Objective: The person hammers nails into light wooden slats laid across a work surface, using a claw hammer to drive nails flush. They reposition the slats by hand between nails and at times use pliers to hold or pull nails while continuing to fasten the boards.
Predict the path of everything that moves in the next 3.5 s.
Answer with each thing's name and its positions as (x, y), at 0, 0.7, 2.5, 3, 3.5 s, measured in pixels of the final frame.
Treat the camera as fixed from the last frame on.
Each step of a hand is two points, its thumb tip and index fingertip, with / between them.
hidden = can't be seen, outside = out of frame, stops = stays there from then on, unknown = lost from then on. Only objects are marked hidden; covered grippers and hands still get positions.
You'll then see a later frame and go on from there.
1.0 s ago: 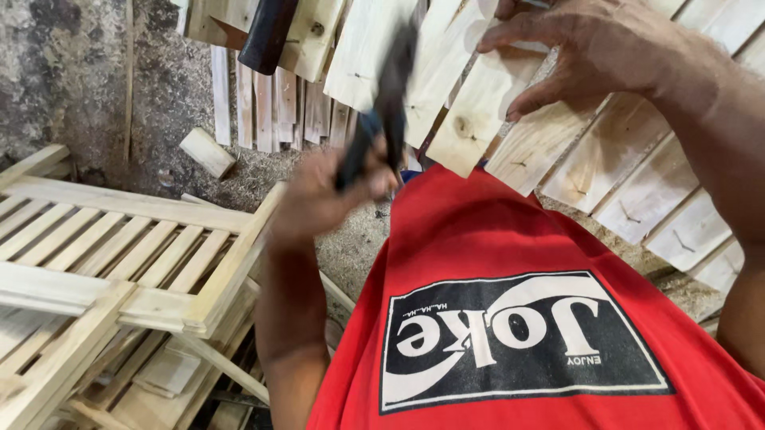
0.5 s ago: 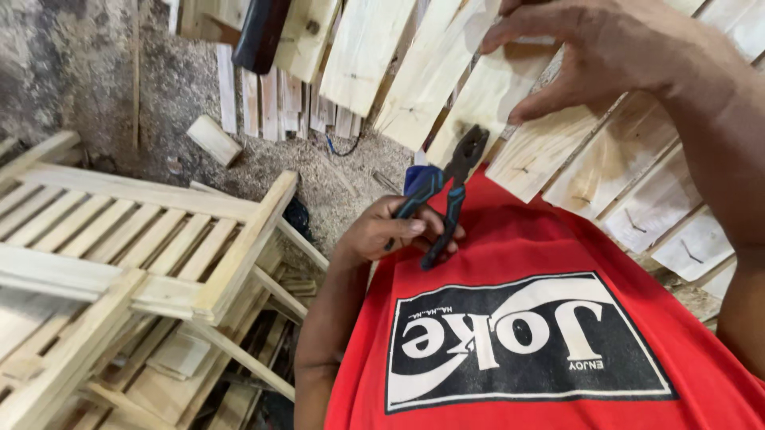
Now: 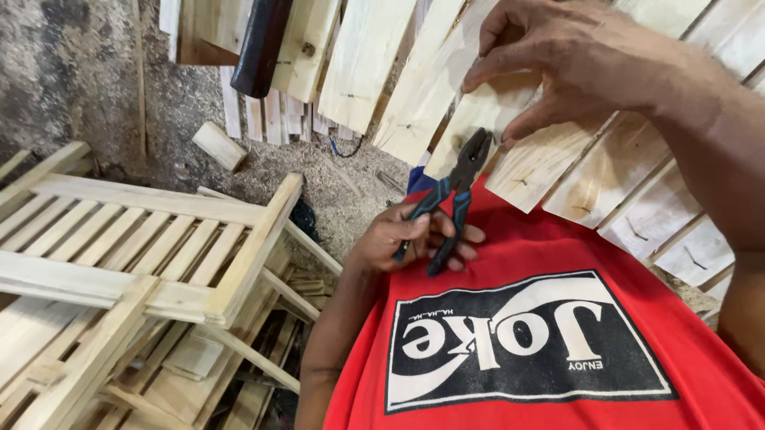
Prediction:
pliers with blue-black handles: (461, 176) (468, 173) hidden (356, 23) hidden
left hand: (419, 221)/(444, 233) (445, 202)/(460, 232) unknown
right hand: (513, 141)/(471, 84) (500, 122)/(466, 67) (506, 131)/(466, 68) (515, 129)/(471, 63) (508, 129)/(468, 62)

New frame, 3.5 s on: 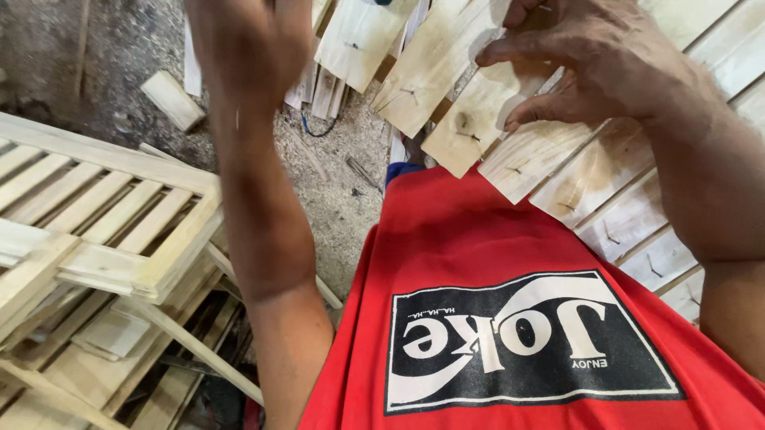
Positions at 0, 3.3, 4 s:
claw hammer with dark handle: hidden (143, 35) outside
left hand: outside (140, 92)/(145, 65) (127, 33)/(151, 32)
right hand: (510, 132)/(485, 58) (578, 16)/(569, 12) (373, 61)/(368, 43)

